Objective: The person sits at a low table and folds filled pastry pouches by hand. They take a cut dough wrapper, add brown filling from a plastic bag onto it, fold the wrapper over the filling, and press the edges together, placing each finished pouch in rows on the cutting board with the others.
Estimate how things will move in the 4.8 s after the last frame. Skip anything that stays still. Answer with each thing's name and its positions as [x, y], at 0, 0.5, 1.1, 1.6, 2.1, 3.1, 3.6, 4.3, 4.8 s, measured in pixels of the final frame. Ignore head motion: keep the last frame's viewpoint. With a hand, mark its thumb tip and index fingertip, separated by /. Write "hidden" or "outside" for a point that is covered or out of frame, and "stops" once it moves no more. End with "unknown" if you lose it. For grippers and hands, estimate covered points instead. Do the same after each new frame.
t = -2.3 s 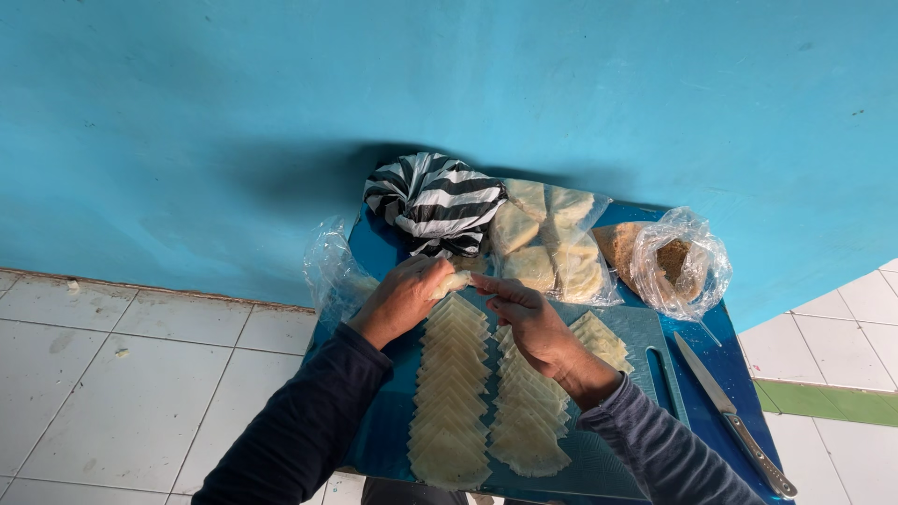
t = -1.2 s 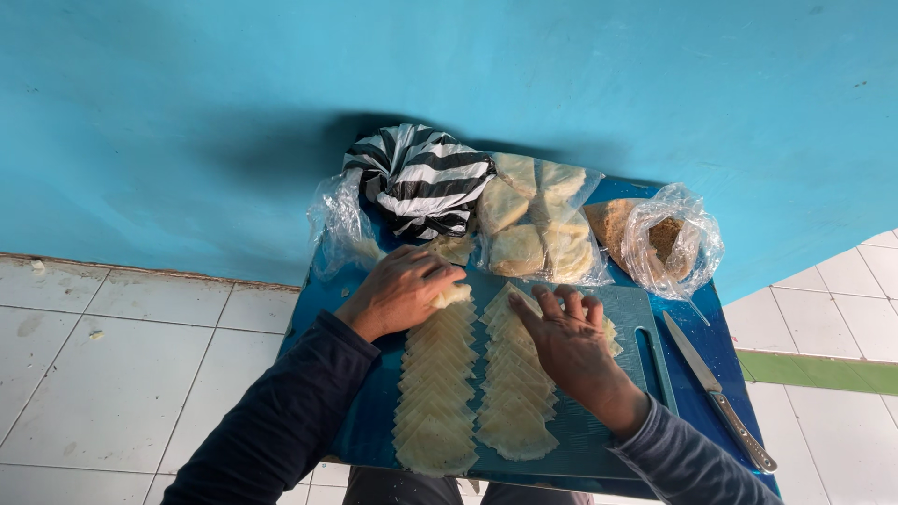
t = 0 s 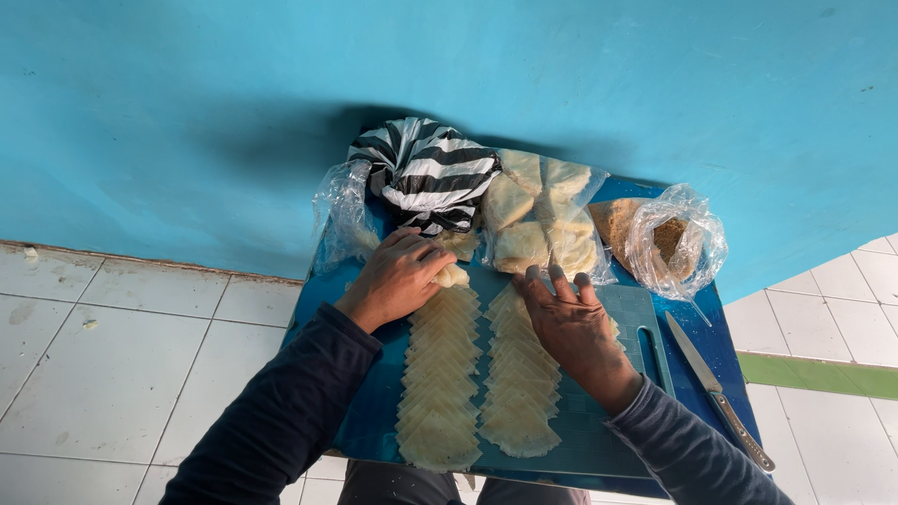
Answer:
clear plastic piping bag of pale paste: [428, 272] [428, 267] [430, 261] [437, 271] [437, 265] [440, 259] [437, 259] [416, 237] [378, 258]
left hand: [457, 274]/[472, 245] [454, 269]/[464, 242] [453, 263]/[468, 227] [464, 275]/[467, 244] [489, 276]/[487, 230] [468, 267]/[472, 238] [466, 261]/[469, 238] [444, 230]/[443, 205] [427, 261]/[423, 222]
right hand: [542, 303]/[515, 267] [564, 300]/[530, 270] [553, 306]/[516, 272] [478, 285]/[461, 257] [481, 282]/[463, 246] [487, 281]/[472, 246] [487, 280]/[472, 245] [498, 313]/[478, 287] [490, 462]/[456, 419]

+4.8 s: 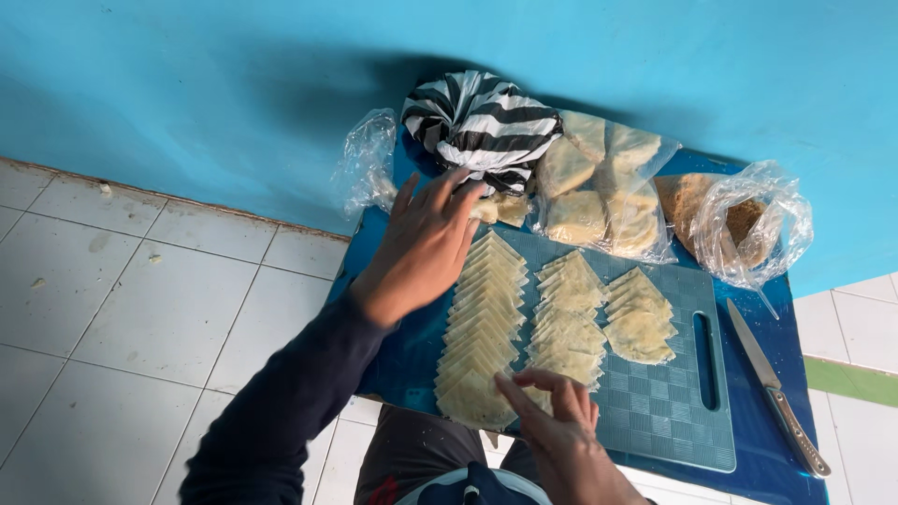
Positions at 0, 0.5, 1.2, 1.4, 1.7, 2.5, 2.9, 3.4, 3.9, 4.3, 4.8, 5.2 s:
left hand: [480, 220]/[481, 178] [454, 376]/[445, 328] [456, 375]/[453, 324] [459, 373]/[453, 325] [462, 374]/[454, 328] [454, 351]/[446, 311] [463, 344]/[464, 296] [462, 345]/[465, 297] [466, 349]/[468, 296] [469, 349]/[468, 297] [480, 353]/[467, 299] [470, 349]/[464, 297]
right hand: [526, 429]/[496, 383] [503, 428]/[476, 377] [506, 421]/[477, 380] [493, 422]/[465, 385] [509, 398]/[468, 374] [520, 365]/[473, 332] [531, 348]/[485, 310] [503, 392]/[486, 344] [549, 367]/[499, 325] [522, 375]/[498, 323] [493, 383]/[492, 295] [507, 418]/[479, 344]

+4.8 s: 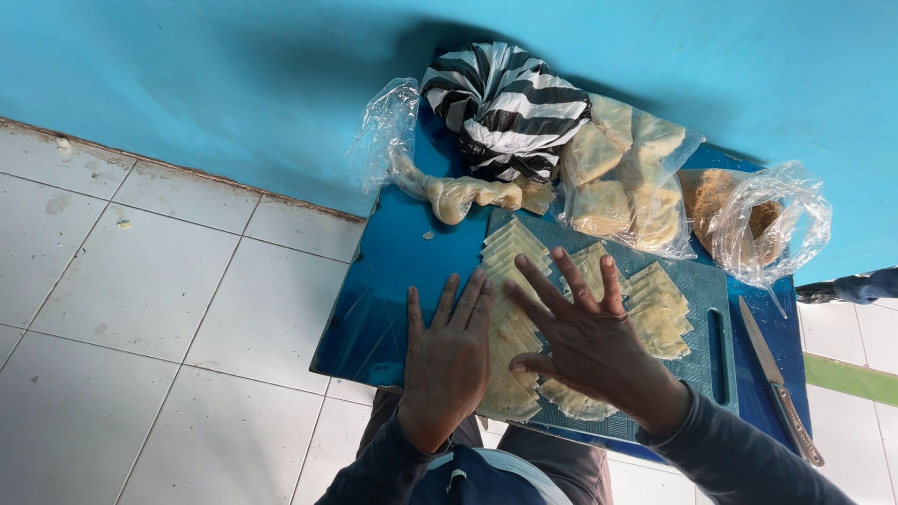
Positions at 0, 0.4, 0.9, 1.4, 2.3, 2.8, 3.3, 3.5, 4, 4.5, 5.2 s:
left hand: [496, 342]/[485, 287] [486, 337]/[484, 286] [486, 337]/[484, 288] [480, 334]/[482, 289] [481, 332]/[484, 286] [482, 334]/[483, 287] [483, 326]/[482, 287] [481, 314]/[477, 277] [483, 275]/[492, 226] [481, 279]/[489, 230] [486, 280]/[489, 234]
right hand: [509, 373]/[512, 285] [526, 407]/[500, 334] [518, 381]/[495, 312] [519, 342]/[499, 273] [512, 327]/[507, 261] [527, 328]/[507, 275] [519, 308]/[503, 251] [519, 308]/[502, 252] [521, 293]/[513, 240] [531, 396]/[497, 352] [514, 345]/[493, 292]

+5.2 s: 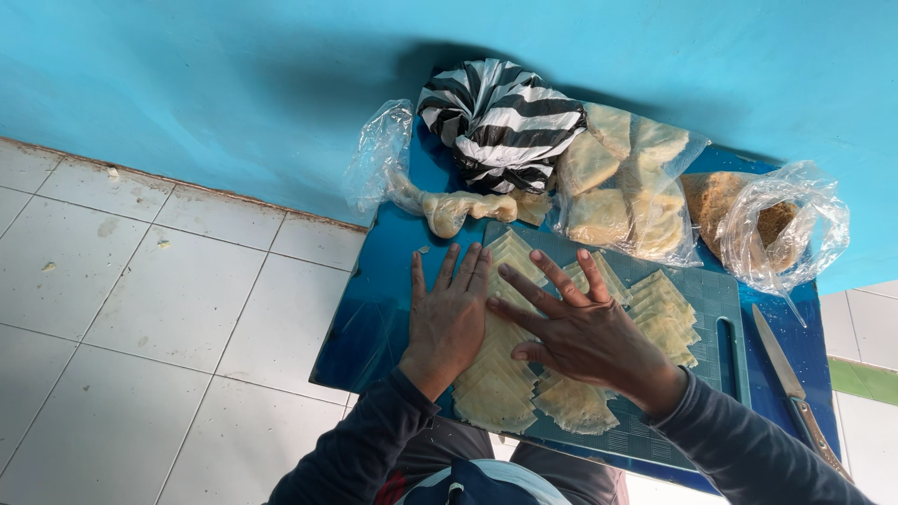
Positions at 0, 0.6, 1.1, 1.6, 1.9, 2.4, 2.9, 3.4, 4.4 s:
clear plastic piping bag of pale paste: [446, 212] [446, 212] [446, 212] [446, 212] [446, 212] [446, 212] [471, 195] [477, 182] [472, 177]
left hand: [485, 292]/[486, 247] [483, 291]/[489, 247] [478, 292]/[487, 246] [480, 288]/[488, 242] [481, 283]/[491, 234] [506, 247]/[498, 209] [556, 195]/[540, 167] [559, 169]/[552, 142] [543, 157]/[541, 136]
right hand: [511, 358]/[489, 305] [513, 306]/[501, 255] [508, 281]/[500, 225] [524, 273]/[525, 217] [547, 313]/[544, 258] [596, 346]/[582, 304] [588, 307]/[576, 262] [516, 191]/[495, 138] [522, 202]/[489, 169]

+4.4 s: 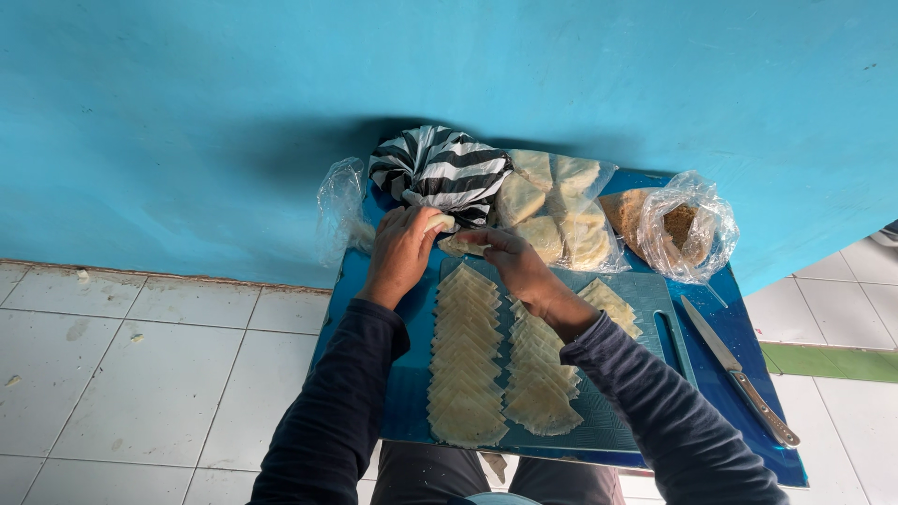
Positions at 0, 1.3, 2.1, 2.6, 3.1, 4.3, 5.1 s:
clear plastic piping bag of pale paste: [418, 224] [390, 250] stops
left hand: [467, 198]/[462, 182] [477, 269]/[459, 254] [476, 278]/[457, 271] [479, 262]/[467, 260] unknown
right hand: [458, 237]/[426, 215] [494, 300]/[444, 271] [504, 271]/[457, 258] [620, 319]/[573, 283] [722, 414]/[725, 380] [661, 444]/[661, 407] [653, 458]/[653, 431]

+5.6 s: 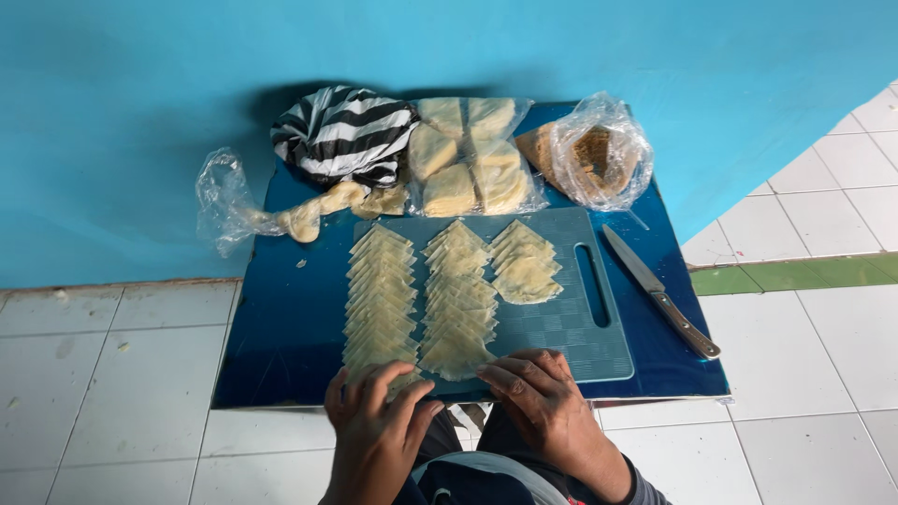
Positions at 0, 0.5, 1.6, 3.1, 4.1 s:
small clear plastic spoon: [637, 220] [637, 220] [637, 220] [637, 220] [632, 188]
left hand: [432, 411]/[422, 391] [384, 387]/[347, 356] [378, 368]/[356, 351] [423, 337]/[409, 328] [439, 347]/[436, 321]
right hand: [491, 395]/[482, 367] [484, 379]/[473, 352] [507, 369]/[507, 347] [542, 403]/[546, 379] [618, 164]/[616, 144]

